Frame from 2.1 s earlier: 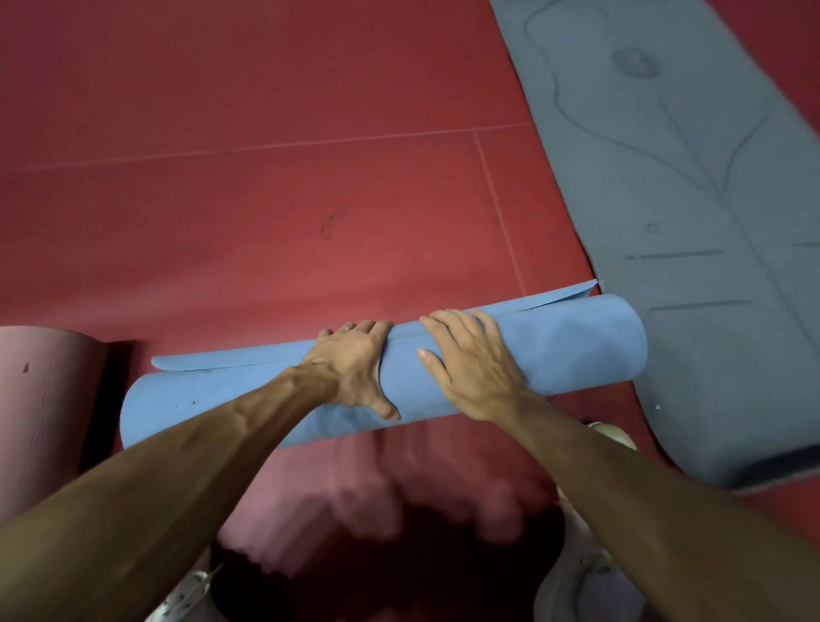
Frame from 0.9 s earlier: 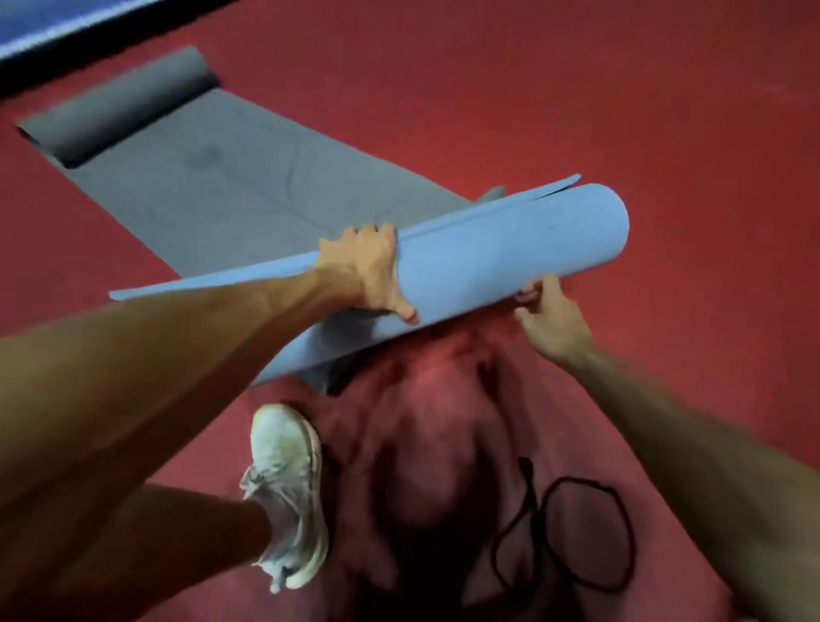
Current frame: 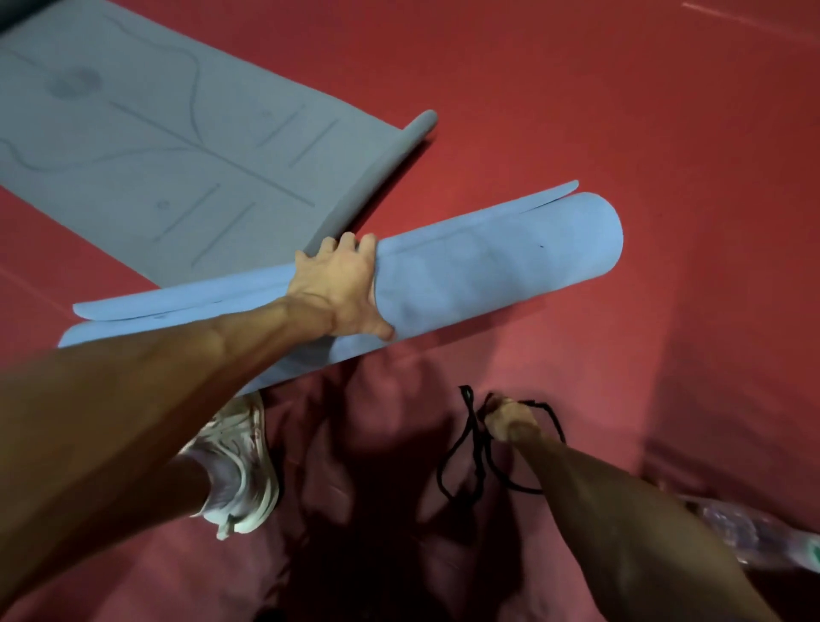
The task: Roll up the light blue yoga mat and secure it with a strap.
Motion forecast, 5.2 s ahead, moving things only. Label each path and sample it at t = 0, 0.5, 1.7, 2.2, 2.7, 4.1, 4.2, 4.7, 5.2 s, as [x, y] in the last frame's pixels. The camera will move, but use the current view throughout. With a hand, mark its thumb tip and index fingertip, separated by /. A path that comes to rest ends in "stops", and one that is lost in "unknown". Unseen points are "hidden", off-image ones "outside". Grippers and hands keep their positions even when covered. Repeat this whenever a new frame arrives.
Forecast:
light blue yoga mat: [365, 292] [363, 273] outside outside hidden hidden hidden hidden hidden
left hand: [397, 340]/[372, 253] [392, 326]/[358, 231] outside unknown
right hand: [481, 417]/[486, 414] [491, 399]/[506, 401] unknown

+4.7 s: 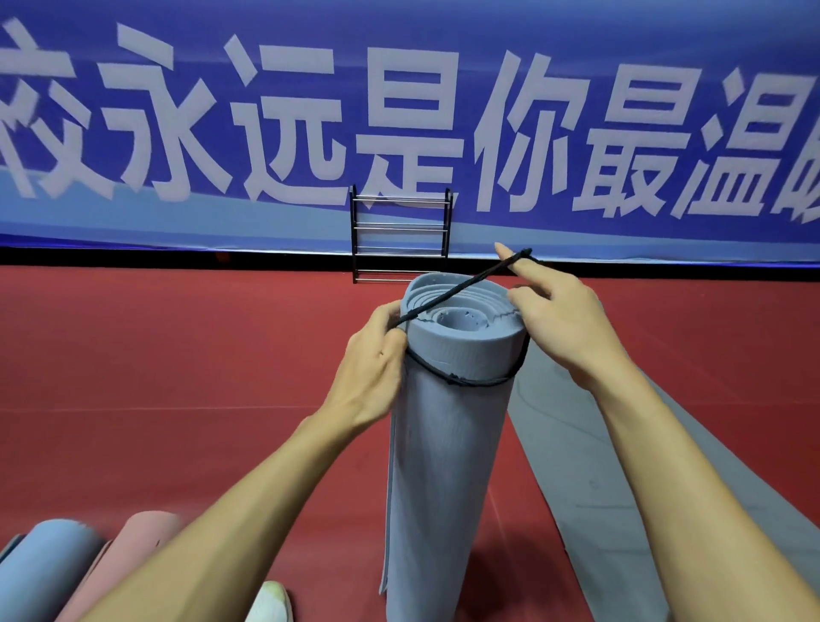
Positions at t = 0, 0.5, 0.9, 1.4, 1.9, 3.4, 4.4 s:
light blue yoga mat: [446, 442] [458, 450] [433, 449] [443, 447] [448, 442] [441, 439] [447, 415]
black loop strap: [464, 327] [473, 368] [438, 376] [452, 381] [459, 401] [444, 423] [445, 439]
left hand: [396, 331]/[420, 302] [400, 320]/[420, 361] [380, 339]/[381, 305] [444, 335]/[437, 302] [450, 389]/[437, 329] [438, 444]/[420, 355] [442, 457]/[416, 387]
right hand: [518, 288]/[494, 240] [505, 285]/[500, 311] [513, 280]/[469, 297] [466, 371]/[481, 301] [476, 374]/[498, 293] [459, 460]/[465, 375] [448, 427]/[463, 387]

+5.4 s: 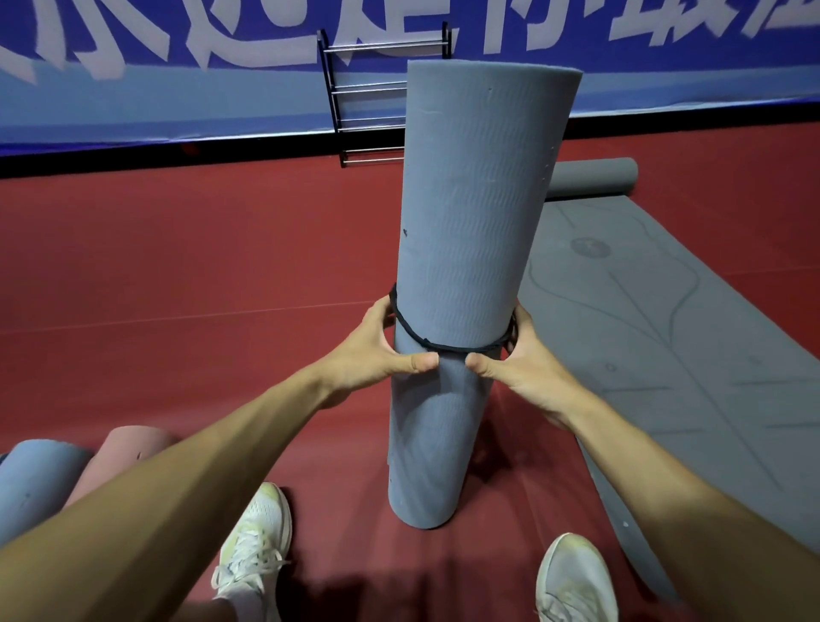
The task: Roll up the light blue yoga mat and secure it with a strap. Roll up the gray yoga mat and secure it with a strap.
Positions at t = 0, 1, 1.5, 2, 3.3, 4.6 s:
light blue yoga mat: [459, 298] [444, 259] [392, 198] outside outside hidden
black loop strap: [452, 349] [430, 336] [366, 216] outside outside hidden
left hand: [442, 366]/[410, 294] [416, 371]/[388, 282] [397, 305]/[319, 124] [27, 310]/outside outside [573, 474]/[574, 454]
right hand: [456, 366]/[489, 296] [434, 374]/[482, 279] [393, 276]/[432, 220] [70, 278]/[91, 299] [15, 558]/[60, 528] [679, 605]/[673, 571]

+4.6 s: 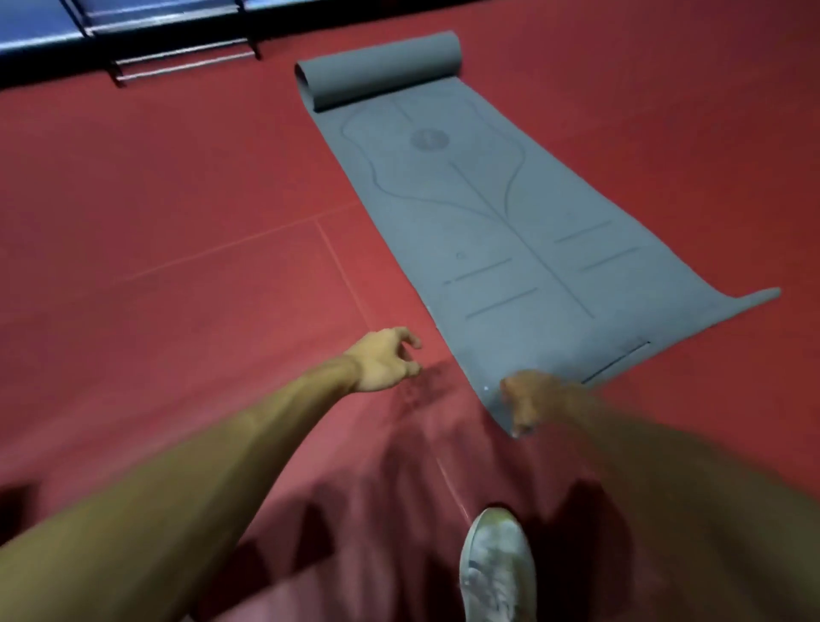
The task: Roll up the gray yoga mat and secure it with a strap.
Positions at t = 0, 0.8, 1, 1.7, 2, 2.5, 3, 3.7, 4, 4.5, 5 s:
gray yoga mat with line markings: [493, 212] [389, 221] [309, 251] [351, 264] [363, 273] [370, 294] [368, 308] [368, 337] [370, 339] [370, 342] [374, 332]
left hand: [416, 371]/[417, 351] [263, 398]/[271, 392] [150, 425]/[160, 412] [334, 458]/[346, 421] [334, 441]/[340, 385] [356, 409]/[357, 377] [347, 446]/[352, 424] [350, 459]/[350, 453] [354, 453]/[352, 442] [356, 474]/[353, 452] [355, 447]/[366, 428]
right hand: [520, 439]/[516, 414] [326, 362]/[313, 359] [190, 379]/[182, 375] [407, 453]/[400, 415] [389, 448]/[395, 401] [395, 413]/[406, 393] [394, 459]/[394, 437] [400, 458]/[401, 458] [400, 457]/[403, 445] [397, 456]/[404, 451] [392, 461]/[401, 446]

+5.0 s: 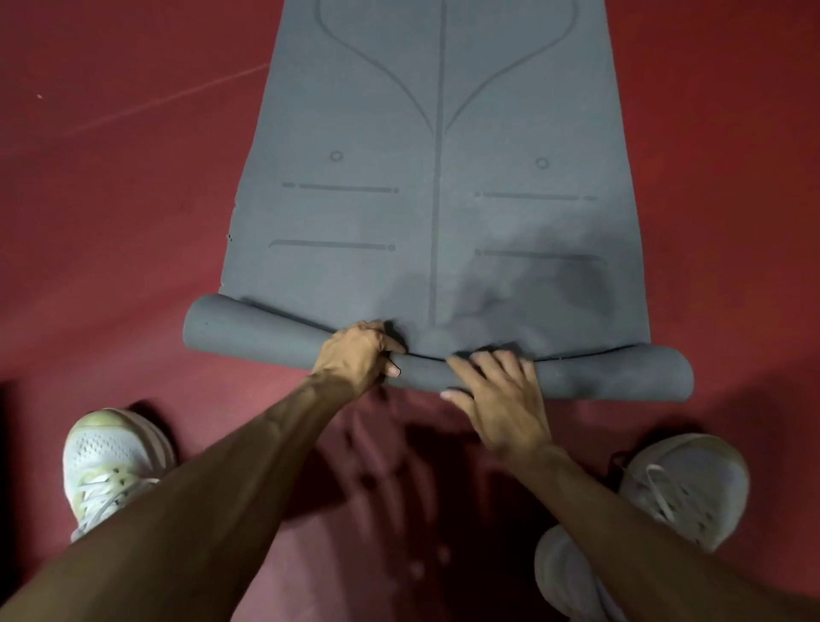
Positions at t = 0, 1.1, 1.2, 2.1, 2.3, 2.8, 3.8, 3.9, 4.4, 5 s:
gray yoga mat with line markings: [437, 212] [438, 193] [437, 190] [437, 175] [437, 172] [438, 161] [436, 138] [429, 150] [402, 225] [403, 227]
left hand: [394, 366]/[408, 343] [397, 337]/[393, 323] [396, 331]/[392, 319] [393, 303]/[394, 288] [398, 319]/[394, 282] [397, 279]/[405, 262] [403, 292]/[381, 257] [399, 313]/[376, 277] [390, 416]/[366, 367] [384, 385]/[368, 352]
right hand: [444, 389]/[454, 369] [454, 326]/[449, 320] [461, 320]/[456, 321] [451, 309]/[444, 285] [451, 296]/[446, 280] [461, 282]/[447, 268] [436, 301]/[449, 260] [434, 324]/[443, 280] [432, 423]/[433, 366] [429, 405]/[428, 352]

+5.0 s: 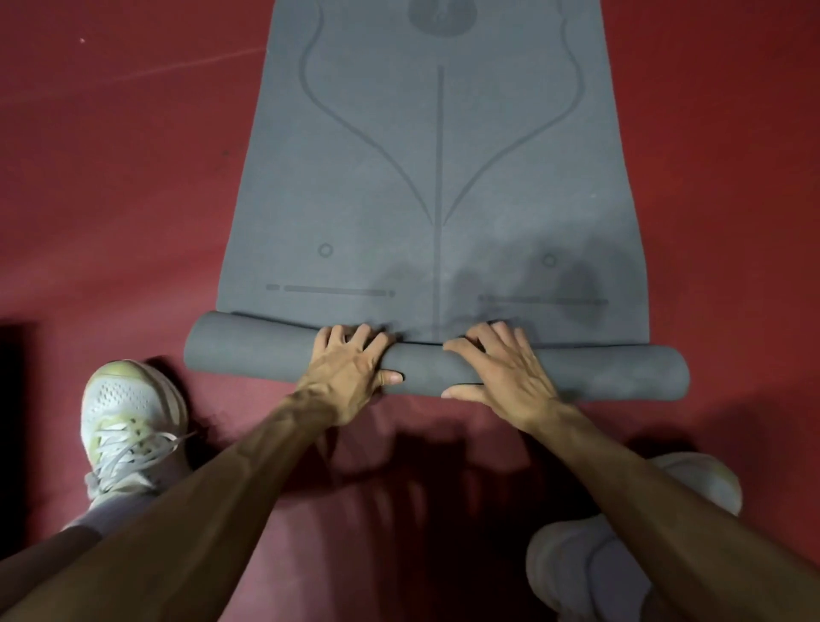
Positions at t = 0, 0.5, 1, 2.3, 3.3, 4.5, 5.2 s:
gray yoga mat with line markings: [438, 218] [439, 205] [439, 194] [437, 159] [365, 202] [363, 186] [347, 188]
left hand: [402, 369]/[387, 336] [404, 320]/[395, 308] [395, 311]/[384, 280] [387, 219]/[377, 247] [359, 364]/[343, 337] [331, 267]/[329, 274] [319, 344]/[302, 324]
right hand: [442, 394]/[448, 343] [436, 394]/[459, 324] [440, 352]/[455, 285] [468, 307]/[463, 245] [437, 384]/[418, 321] [405, 351]/[405, 273] [383, 379]/[379, 321]

